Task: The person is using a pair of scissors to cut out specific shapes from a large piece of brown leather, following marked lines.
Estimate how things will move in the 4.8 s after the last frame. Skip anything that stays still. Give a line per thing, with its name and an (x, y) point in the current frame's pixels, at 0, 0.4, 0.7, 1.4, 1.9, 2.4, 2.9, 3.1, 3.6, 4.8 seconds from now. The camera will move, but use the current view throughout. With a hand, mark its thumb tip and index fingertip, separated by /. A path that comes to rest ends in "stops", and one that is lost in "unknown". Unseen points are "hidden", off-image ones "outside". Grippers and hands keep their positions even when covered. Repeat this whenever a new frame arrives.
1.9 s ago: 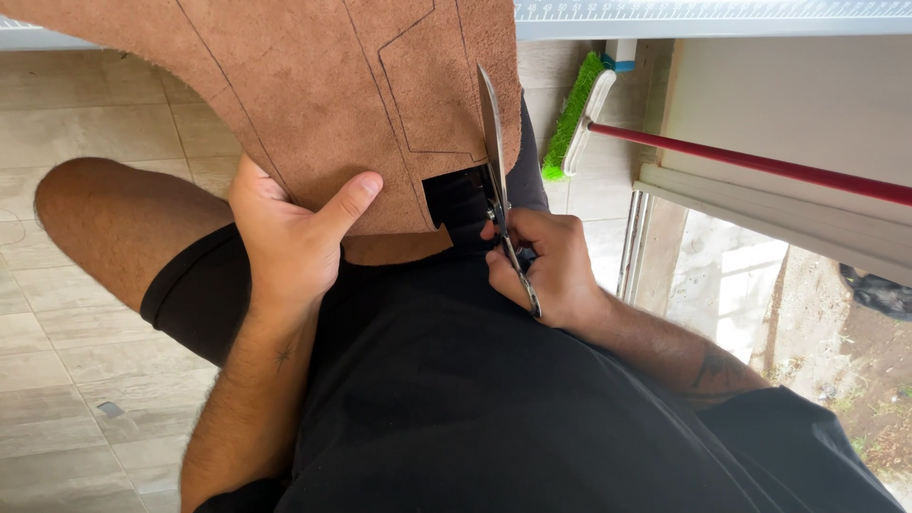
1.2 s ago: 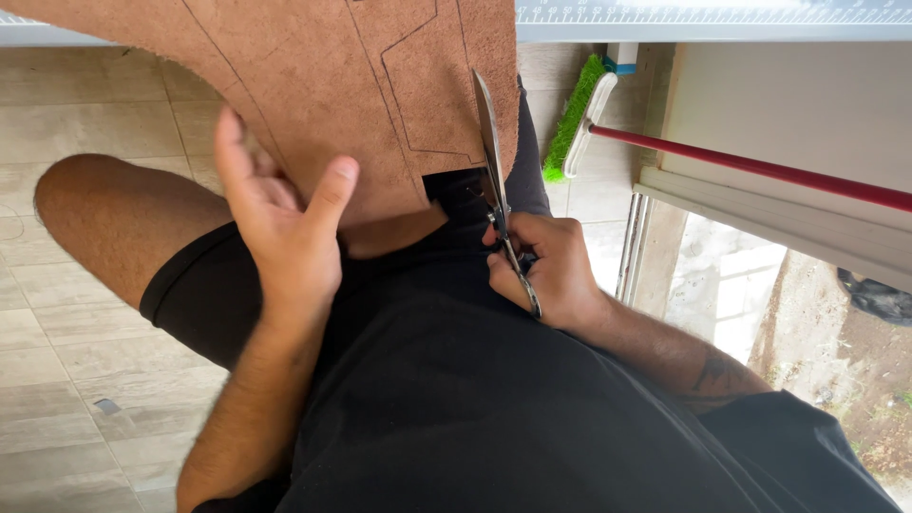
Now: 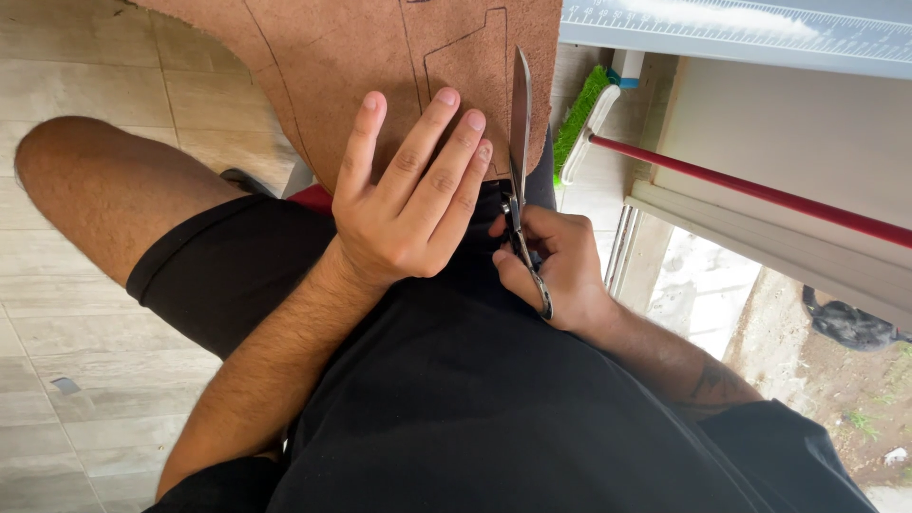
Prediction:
large brown leather sheet with marked outlines: (402, 71) (403, 74) (406, 76) (403, 81) (405, 87) stops
left hand: (479, 148)/(486, 147) (479, 150)/(487, 147) (480, 154)/(487, 149) (477, 173)/(482, 161) (471, 180)/(483, 165) (474, 176)/(481, 164) (471, 186)/(481, 173) (473, 186)/(481, 175) (473, 193)/(486, 181) (471, 205)/(484, 193)
right hand: (500, 251)/(496, 241) (501, 253)/(499, 245) (499, 257)/(497, 248) (497, 248)/(487, 227) (495, 248)/(494, 239) (492, 251)/(493, 244) (490, 243)/(484, 226) (494, 244)/(490, 232) (491, 250)/(483, 227) (500, 240)/(524, 253)

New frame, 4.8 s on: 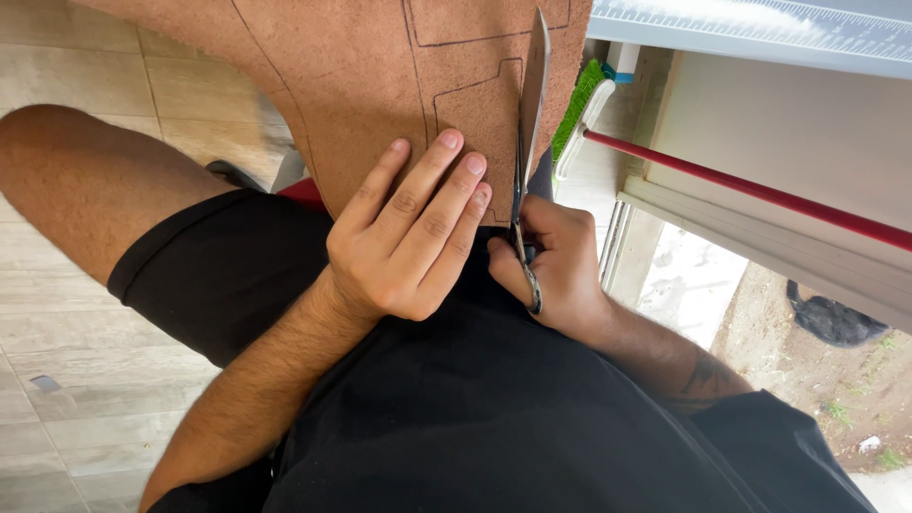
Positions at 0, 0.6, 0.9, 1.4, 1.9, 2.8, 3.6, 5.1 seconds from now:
large metal scissors: (522, 185) (522, 172) (522, 172) (521, 164) (522, 166) (527, 161) (404, 154) (384, 147)
large brown leather sheet with marked outlines: (408, 83) (407, 84) (405, 85) (401, 76) (401, 80) (393, 45) outside outside
left hand: (474, 204)/(487, 191) (471, 209)/(483, 199) (474, 210)/(484, 197) (466, 217)/(480, 204) (464, 223)/(478, 209) (481, 281)/(455, 211) outside (290, 162)/(281, 164)
right hand: (499, 239)/(524, 252) (501, 234)/(532, 241) (504, 236)/(527, 246) (503, 230)/(529, 239) (502, 222)/(526, 236) (507, 225)/(530, 234) (404, 229)/(399, 219) (396, 221)/(398, 204)

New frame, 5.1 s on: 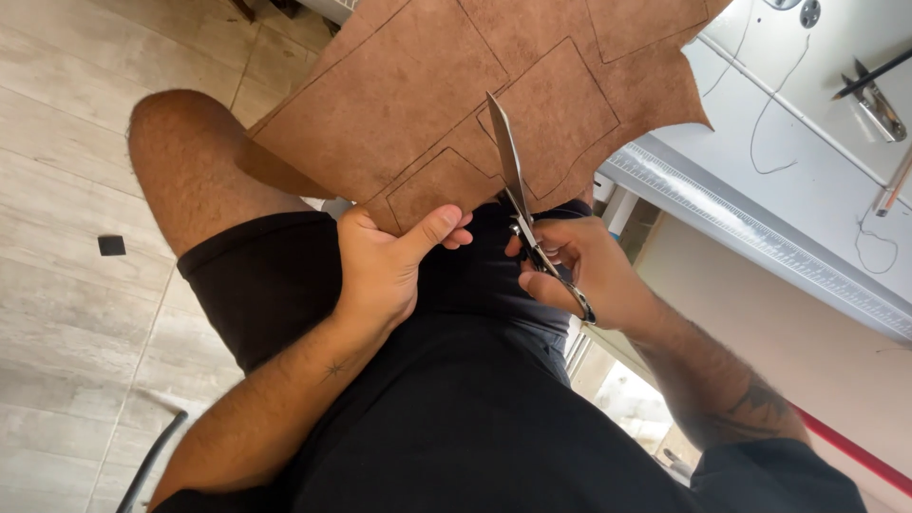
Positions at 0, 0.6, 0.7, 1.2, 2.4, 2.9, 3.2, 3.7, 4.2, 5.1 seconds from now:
large metal scissors: (524, 221) (527, 228) (530, 230) (531, 235) (522, 226) (516, 227) (531, 250) (506, 211) (507, 214) (559, 188)
large brown leather sheet with marked outlines: (477, 93) (463, 117) (462, 120) (457, 129) (450, 136) (448, 132) (441, 131) (437, 132) (442, 136) (515, 89)
left hand: (460, 207)/(450, 205) (460, 209)/(451, 212) (461, 211)/(452, 213) (457, 210)/(447, 211) (461, 222)/(449, 226) (451, 224)/(441, 223) (442, 222)/(432, 218) (449, 238)/(440, 236) (448, 239)/(438, 230) (425, 172)/(357, 55)
right hand: (515, 272)/(512, 262) (520, 279)/(522, 275) (524, 277)/(523, 272) (526, 280)/(526, 271) (507, 284)/(511, 262) (508, 283)/(512, 263) (528, 302)/(526, 288) (516, 274)/(514, 259) (506, 272)/(509, 260) (576, 239)/(574, 250)

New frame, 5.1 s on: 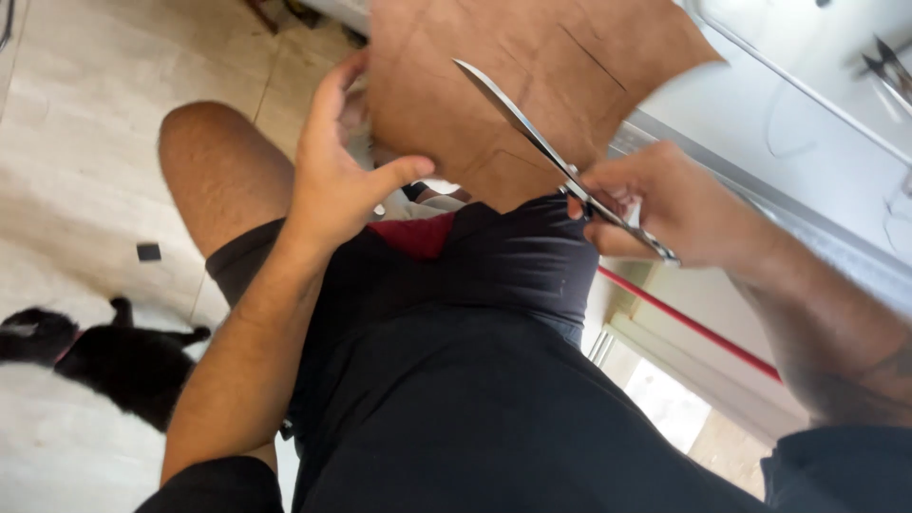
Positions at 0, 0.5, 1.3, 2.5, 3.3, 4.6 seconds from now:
large metal scissors: (567, 174) (648, 282) (580, 342) (560, 284) stops
large brown leather sheet with marked outlines: (520, 78) (538, 102) (550, 131) (548, 165) (546, 167) (547, 181)
left hand: (435, 163)/(367, 54) (509, 186)/(492, 160) (543, 208)/(516, 180) (545, 238)/(516, 205) stops
right hand: (585, 224)/(583, 235) (635, 324)/(626, 316) (582, 392)/(574, 384) (539, 325)/(541, 315) (548, 318)/(553, 318) (542, 323)/(546, 313)

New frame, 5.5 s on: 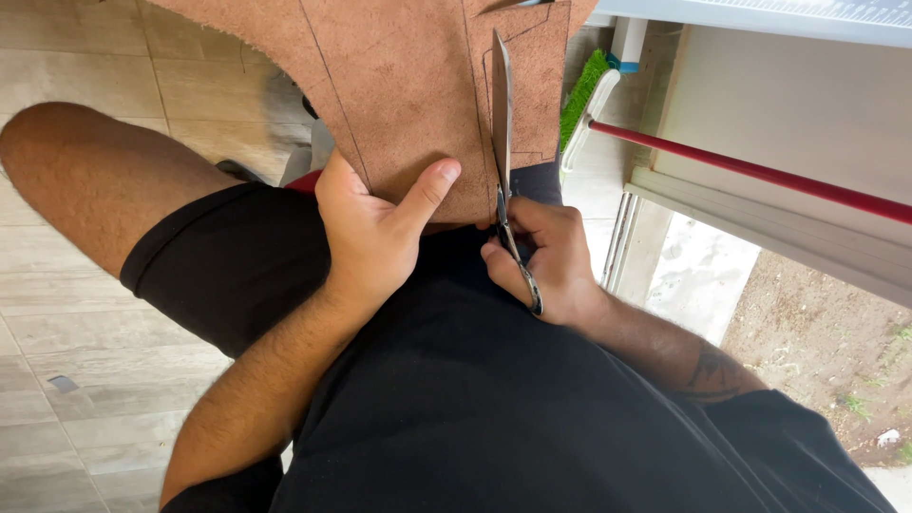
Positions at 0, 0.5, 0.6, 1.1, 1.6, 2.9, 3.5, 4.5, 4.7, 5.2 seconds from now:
large metal scissors: (503, 191) (502, 191) (501, 192) (503, 189) (503, 178) (509, 170) (507, 173) (504, 160) (502, 157) (500, 148)
large brown leather sheet with marked outlines: (416, 78) (414, 79) (415, 79) (412, 78) (411, 84) (416, 87) (412, 90) (413, 87) (408, 82) (394, 3)
left hand: (450, 161)/(404, 130) (446, 161)/(400, 131) (444, 161)/(399, 129) (438, 163)/(391, 118) (443, 169)/(401, 135) (440, 186)/(399, 153) (442, 180)/(396, 147) (442, 194)/(402, 166) (441, 194)/(402, 162) (309, 82)/(355, 70)
right hand: (481, 241)/(492, 243) (488, 245)/(489, 241) (488, 242)/(489, 242) (489, 254)/(497, 249) (490, 237)/(504, 241) (491, 232)/(508, 236) (493, 240)/(502, 233) (471, 219)/(494, 225) (477, 217)/(497, 227) (479, 216)/(501, 222)

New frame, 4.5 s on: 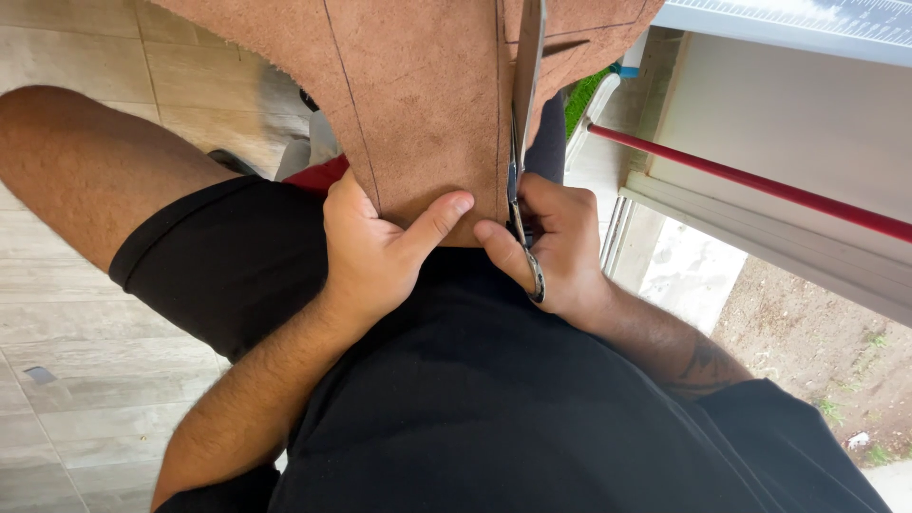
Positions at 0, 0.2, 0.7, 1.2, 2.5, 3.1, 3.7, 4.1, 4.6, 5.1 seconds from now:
large metal scissors: (517, 164) (514, 161) (513, 151) (519, 150) (528, 140) (516, 140) outside (443, 80) (455, 187) (475, 188)
large brown leather sheet with marked outlines: (430, 86) (425, 80) outside outside outside outside outside outside stops
small brown leather piece: hidden hidden hidden hidden hidden hidden (240, 42) (211, 84) (213, 72) (301, 33)
left hand: (453, 196)/(413, 166) (450, 195)/(411, 162) (317, 75)/(365, 65) (305, 87)/(336, 83) (369, 158)/(377, 161) (401, 107)/(402, 120) (240, 95)/(244, 97) (219, 126)/(224, 128) (217, 118)/(229, 112) (261, 88)/(270, 67)
right hand: (481, 223)/(504, 229) (487, 220)/(506, 231) (489, 220)/(510, 226) (485, 227)/(512, 223) (494, 213)/(510, 225) (484, 208)/(498, 226) (381, 26)/(412, 104) (422, 169)/(422, 157) (436, 272)/(432, 226) (450, 271)/(443, 219)

